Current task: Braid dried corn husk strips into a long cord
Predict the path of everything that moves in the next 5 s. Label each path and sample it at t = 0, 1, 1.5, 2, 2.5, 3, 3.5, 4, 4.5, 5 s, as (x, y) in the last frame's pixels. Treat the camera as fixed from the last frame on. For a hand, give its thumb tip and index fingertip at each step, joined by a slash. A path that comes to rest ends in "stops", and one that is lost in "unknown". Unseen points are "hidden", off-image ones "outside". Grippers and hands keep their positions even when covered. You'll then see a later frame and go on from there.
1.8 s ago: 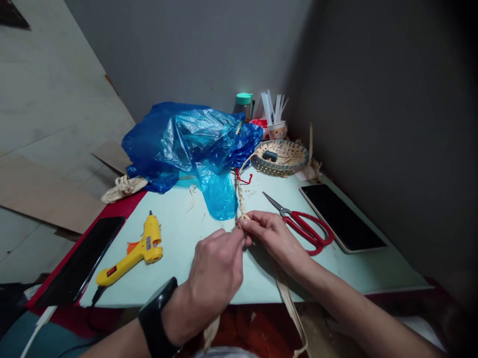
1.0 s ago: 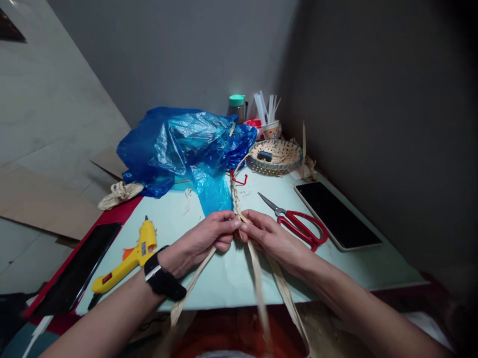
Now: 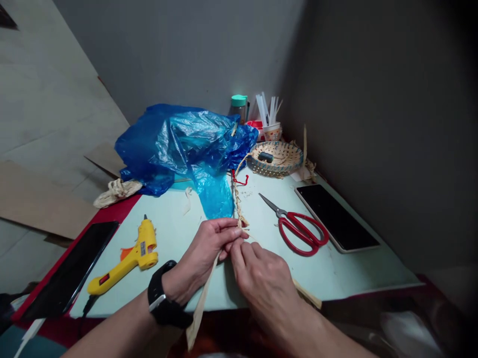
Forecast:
braided corn husk cord: (239, 216) (239, 223) (244, 221) (241, 224) (241, 223) (237, 225) (234, 226) (237, 228) (238, 227) (241, 229)
left hand: (244, 229)/(245, 228) (234, 236)/(239, 244) (249, 258)/(255, 255) (248, 236)/(244, 236) (244, 233)/(244, 246) (242, 235)/(244, 245) (237, 239)/(235, 234) (240, 242)/(237, 243) (239, 254)/(245, 261) (250, 254)/(246, 247)
right hand: (248, 262)/(236, 256) (243, 229)/(249, 253) (245, 229)/(243, 247) (244, 234)/(249, 253) (253, 236)/(253, 247) (244, 270)/(235, 261) (237, 239)/(236, 250) (241, 236)/(246, 253) (241, 237)/(246, 256) (244, 238)/(243, 253)

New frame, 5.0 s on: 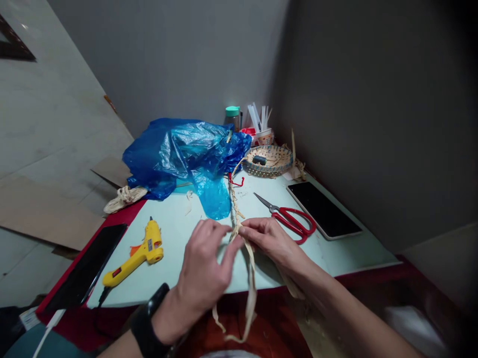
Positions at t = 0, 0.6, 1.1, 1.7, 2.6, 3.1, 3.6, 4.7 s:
left hand: (244, 240)/(241, 236) (243, 231)/(238, 248) (242, 232)/(245, 242) (239, 231)/(245, 229) (233, 235)/(234, 226) (236, 267)/(248, 249) (239, 243)/(242, 243) (241, 236)/(236, 242)
right hand: (239, 228)/(239, 242) (250, 236)/(251, 243) (251, 259)/(236, 247) (236, 228)/(230, 223) (237, 231)/(238, 248) (239, 230)/(239, 247) (238, 233)/(238, 246) (252, 241)/(247, 248)

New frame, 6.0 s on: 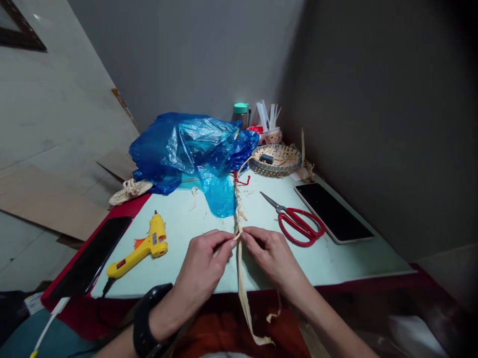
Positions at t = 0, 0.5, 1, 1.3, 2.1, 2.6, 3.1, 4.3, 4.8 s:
left hand: (237, 240)/(244, 241) (245, 267)/(253, 252) (250, 233)/(242, 229) (250, 239)/(240, 233) (245, 240)/(245, 246) (240, 240)/(242, 245) (232, 251)/(241, 252) (253, 236)/(252, 241) (249, 242)/(251, 250)
right hand: (242, 233)/(239, 246) (246, 234)/(240, 246) (251, 234)/(238, 241) (249, 238)/(244, 252) (247, 279)/(234, 268) (236, 232)/(240, 250) (240, 235)/(239, 255) (245, 240)/(240, 243) unknown

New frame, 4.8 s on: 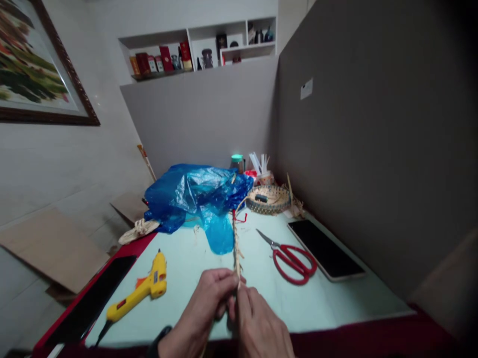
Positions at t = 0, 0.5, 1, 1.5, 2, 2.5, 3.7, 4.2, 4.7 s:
braided corn husk cord: (237, 259) (235, 262) (237, 250) (235, 241) (231, 242) (228, 242) (226, 238) (229, 241) (229, 243)
red-handled scissors: (287, 256) (287, 256) (279, 246) (279, 247) (268, 259) (251, 265) (246, 254) (249, 255) (265, 234)
left hand: (242, 276)/(244, 286) (240, 284)/(241, 283) (240, 265)/(242, 276) (236, 254)/(240, 264) (227, 251)/(227, 251) (223, 255)/(232, 259) (224, 262)/(229, 256) (226, 260)/(229, 253) (226, 258)/(228, 254)

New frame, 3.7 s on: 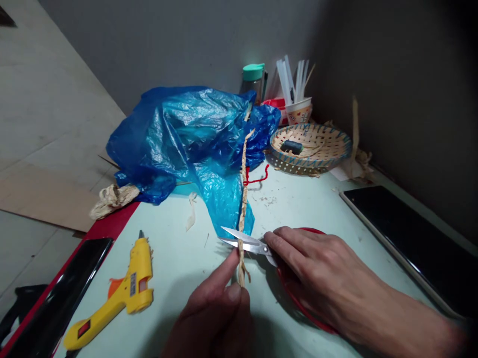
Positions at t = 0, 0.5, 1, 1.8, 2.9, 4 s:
braided corn husk cord: (241, 229) (246, 233) (246, 237) (255, 239) (244, 246) (245, 245)
red-handled scissors: (278, 257) (282, 259) (309, 218) (317, 219) (310, 219) (305, 315)
left hand: (243, 291)/(246, 254) (246, 283)/(245, 246) (248, 286)/(243, 245) (261, 285)/(251, 251) (244, 283)/(247, 251) (245, 281)/(257, 264)
right hand: (281, 257)/(269, 257) (291, 258)/(279, 260) (313, 223)/(307, 224) (255, 236)/(255, 246) (312, 234)/(314, 225) (323, 351)/(290, 286)

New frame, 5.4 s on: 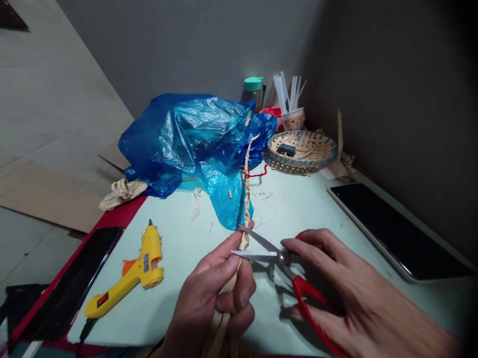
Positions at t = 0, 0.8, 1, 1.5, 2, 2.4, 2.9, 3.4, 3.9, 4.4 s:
braided corn husk cord: (247, 224) (247, 221) (248, 222) (246, 230) (250, 231) (252, 233) (251, 234) (247, 231) (247, 224) (247, 221)
red-handled scissors: (293, 271) (286, 262) (288, 263) (320, 221) (312, 216) (312, 216) (312, 216) (307, 219) (277, 265) (282, 261)
left hand: (240, 252)/(247, 231) (244, 253)/(254, 237) (245, 252)/(255, 236) (244, 253)/(254, 231) (253, 256)/(253, 231) (250, 256)/(253, 234) (250, 257)/(259, 241) (246, 255)/(255, 235) stops
right hand: (303, 299)/(280, 249) (291, 273)/(271, 240) (291, 273)/(273, 245) (324, 231)/(318, 215) (291, 231)/(284, 224) (263, 237)/(263, 260) (326, 248)/(316, 235) (317, 232)/(322, 223) (300, 297)/(272, 241) (296, 282)/(272, 238)

